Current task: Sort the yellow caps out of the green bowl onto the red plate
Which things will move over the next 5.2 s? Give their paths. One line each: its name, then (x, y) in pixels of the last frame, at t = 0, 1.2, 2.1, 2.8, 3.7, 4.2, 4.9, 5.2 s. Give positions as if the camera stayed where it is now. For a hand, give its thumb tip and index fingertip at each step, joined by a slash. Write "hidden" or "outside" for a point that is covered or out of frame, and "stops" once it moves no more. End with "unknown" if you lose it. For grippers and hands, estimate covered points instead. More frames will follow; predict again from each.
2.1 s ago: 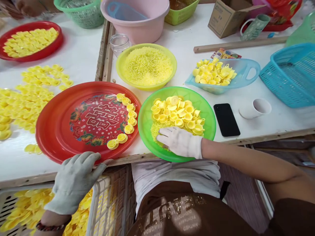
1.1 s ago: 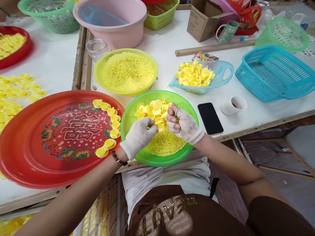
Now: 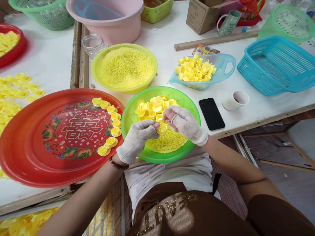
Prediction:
yellow plastic cap: (162, 127) hidden (92, 158) stops
yellow plastic cap: hidden hidden (159, 127) (160, 127) (161, 127) (157, 126) (105, 152) (81, 164)
left hand: (161, 125)/(159, 128) (99, 139)/(102, 142) (158, 124)/(154, 128) (160, 124)/(156, 128) (159, 123)/(155, 127) (155, 124)/(149, 123) unknown
right hand: (165, 111)/(165, 119) (155, 151)/(160, 149) (167, 91)/(166, 106) (165, 105)/(166, 117) (162, 117)/(161, 119) (160, 126)/(157, 122) (158, 149)/(161, 149) (154, 124)/(159, 129)

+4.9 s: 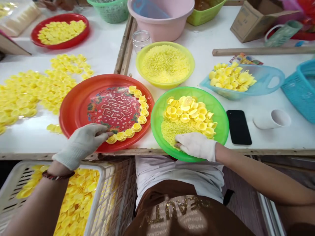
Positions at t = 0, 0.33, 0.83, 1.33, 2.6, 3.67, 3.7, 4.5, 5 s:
yellow plastic cap: (135, 133) (113, 137) stops
yellow plastic cap: hidden hidden (187, 123) (191, 127) hidden (103, 137) stops
yellow plastic cap: hidden hidden hidden hidden hidden (193, 127) (193, 127) (188, 122) (151, 111)
right hand: (178, 145)/(180, 146) (184, 120)/(187, 126) (206, 95)/(200, 108) (218, 93)/(205, 105) (176, 145)/(180, 147) (212, 95)/(203, 108) (212, 95)/(204, 108) (193, 125)/(189, 126) (185, 136)/(184, 138)

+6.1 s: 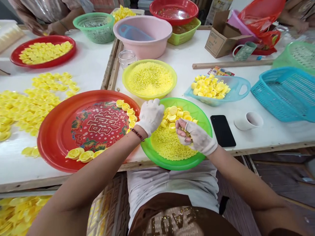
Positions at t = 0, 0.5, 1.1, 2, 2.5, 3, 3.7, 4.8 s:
yellow plastic cap: hidden (173, 136) (166, 135) (102, 143) (68, 147) stops
yellow plastic cap: hidden hidden hidden hidden hidden (177, 137) (177, 137) (149, 126)
left hand: (166, 110)/(164, 108) (174, 132)/(170, 136) (164, 130)/(161, 131) (107, 125)/(112, 126) (169, 114)/(167, 116) (179, 137)/(173, 136) (177, 138)/(172, 139) (147, 124)/(145, 124)
right hand: (179, 118)/(177, 127) (185, 105)/(179, 113) (181, 123)/(183, 131) (166, 156)/(169, 156) (179, 118)/(179, 125) (189, 104)/(182, 116) (191, 108)/(185, 119) (178, 129)/(178, 136)

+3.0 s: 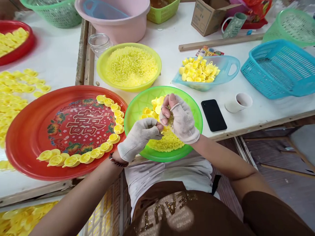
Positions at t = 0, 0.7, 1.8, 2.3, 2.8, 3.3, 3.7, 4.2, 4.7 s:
yellow plastic cap: (164, 129) (165, 129) (129, 122) (34, 150) (39, 149) stops
yellow plastic cap: hidden hidden hidden hidden hidden hidden (168, 129) (161, 125) (159, 127)
left hand: (166, 129)/(161, 129) (165, 130)/(160, 132) (127, 120)/(127, 120) (25, 149)/(36, 146) (128, 119)/(133, 121) (156, 126)/(151, 128) (167, 124)/(164, 130) (160, 121)/(158, 127) (161, 124)/(158, 121)
right hand: (171, 92)/(166, 106) (174, 96)/(171, 109) (164, 121)/(166, 128) (159, 138)/(159, 140) (157, 147)/(160, 147) (169, 97)/(170, 111) (173, 93)/(169, 106) (166, 119)/(171, 124) (166, 125)/(167, 125)

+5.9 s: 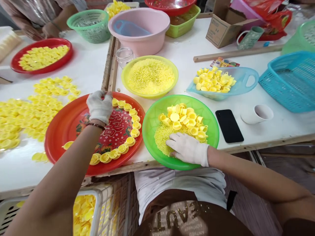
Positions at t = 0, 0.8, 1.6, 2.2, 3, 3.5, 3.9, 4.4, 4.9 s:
yellow plastic cap: hidden (175, 127) (178, 131) (174, 130) (102, 102) (104, 102) stops
right hand: (171, 152)/(171, 148) (191, 102)/(187, 114) (177, 132)/(182, 127) (180, 131)/(179, 131) (175, 145)/(173, 146) (170, 150)/(174, 153) (181, 118)/(182, 125) (188, 109)/(188, 120) (197, 101)/(190, 113)

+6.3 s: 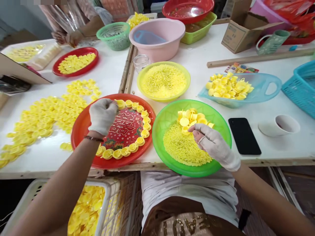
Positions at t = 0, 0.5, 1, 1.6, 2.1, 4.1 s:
yellow plastic cap: hidden hidden hidden (192, 139) (190, 138) (107, 106)
left hand: (119, 104)/(119, 108) (117, 96)/(115, 100) (185, 122)/(184, 122) (192, 137)/(189, 140) (188, 139)/(186, 139) (103, 106)/(101, 110)
right hand: (194, 133)/(189, 134) (180, 158)/(178, 154) (187, 130)/(189, 138) (210, 110)/(199, 120) (212, 114)/(205, 125) (180, 154)/(181, 156)

